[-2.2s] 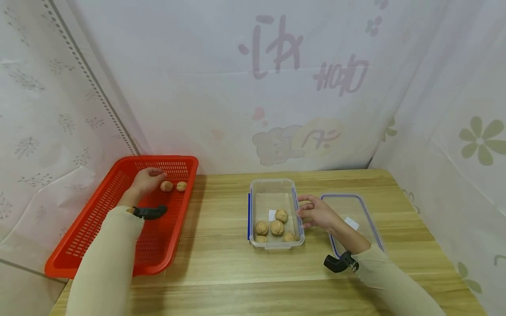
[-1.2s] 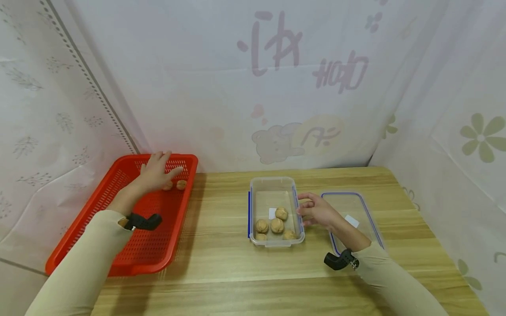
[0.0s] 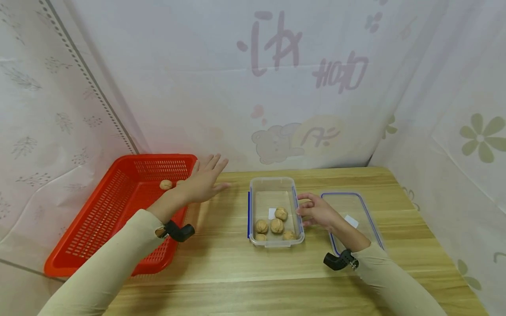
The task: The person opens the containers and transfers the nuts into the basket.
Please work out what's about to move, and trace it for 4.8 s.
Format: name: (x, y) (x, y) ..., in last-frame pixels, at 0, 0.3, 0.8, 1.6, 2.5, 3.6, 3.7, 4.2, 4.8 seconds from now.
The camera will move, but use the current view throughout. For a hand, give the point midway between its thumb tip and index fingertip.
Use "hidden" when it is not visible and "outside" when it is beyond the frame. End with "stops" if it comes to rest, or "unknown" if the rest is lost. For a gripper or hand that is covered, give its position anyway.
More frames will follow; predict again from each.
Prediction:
tan walnut: (281, 213) (281, 213) (281, 213) (281, 213) (281, 213) (283, 212) (284, 211) (283, 202) (282, 192)
left hand: (222, 172) (239, 176) unknown

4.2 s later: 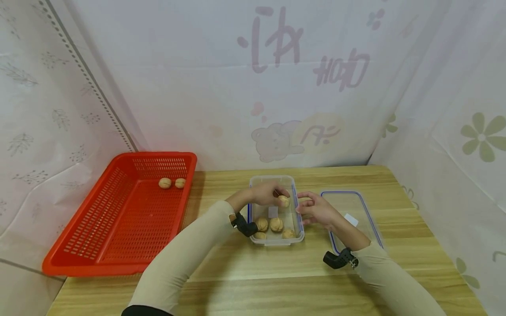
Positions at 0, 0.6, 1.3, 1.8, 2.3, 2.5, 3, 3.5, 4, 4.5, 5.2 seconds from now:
tan walnut: (283, 201) (282, 190) (270, 180) (251, 168) (230, 162) (221, 160) (197, 157) (170, 157) (157, 160) (149, 169) (145, 182)
left hand: (282, 202) (279, 191) (267, 180) (249, 169) (225, 162) (216, 160) (192, 156) (165, 156) (151, 157) (143, 164) (138, 179)

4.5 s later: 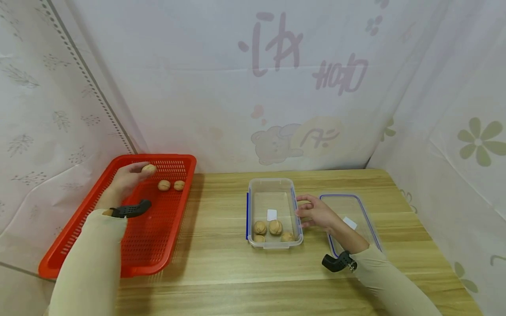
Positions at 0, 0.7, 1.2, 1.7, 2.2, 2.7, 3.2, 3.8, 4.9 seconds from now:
tan walnut: (149, 170) (144, 184) stops
left hand: (142, 166) (137, 181) (138, 182) (135, 180) (130, 171) (133, 161) (150, 154) (176, 154) (225, 165)

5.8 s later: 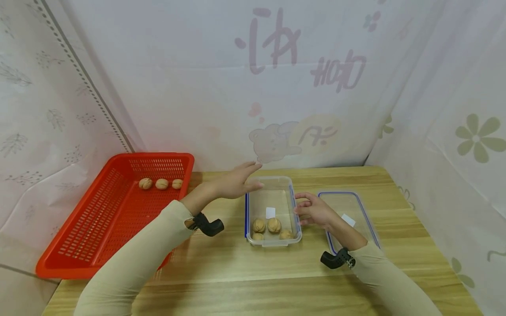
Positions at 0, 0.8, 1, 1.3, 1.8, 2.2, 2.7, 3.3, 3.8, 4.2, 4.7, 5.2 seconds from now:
tan walnut: (274, 226) (274, 226) (274, 226) (274, 226) (274, 226) (274, 225) (276, 226) (278, 212) (279, 194) (276, 186) (264, 177) (234, 168)
left hand: (257, 175) (273, 194) (274, 201) (272, 210) (273, 221) (273, 227) (273, 228) (275, 214) (276, 195) (273, 186) (258, 178) (228, 168)

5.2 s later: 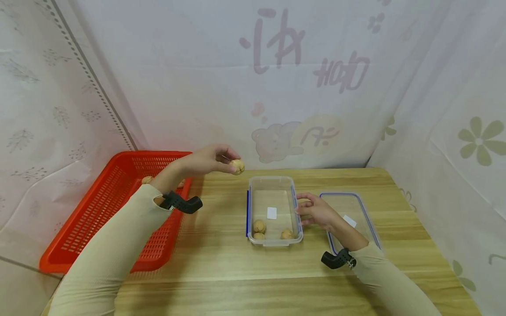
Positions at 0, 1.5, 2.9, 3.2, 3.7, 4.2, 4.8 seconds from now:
tan walnut: (236, 167) (172, 171) (176, 194) stops
left hand: (231, 167) (165, 171) (170, 194) (169, 194) (169, 196) (167, 192) (156, 172)

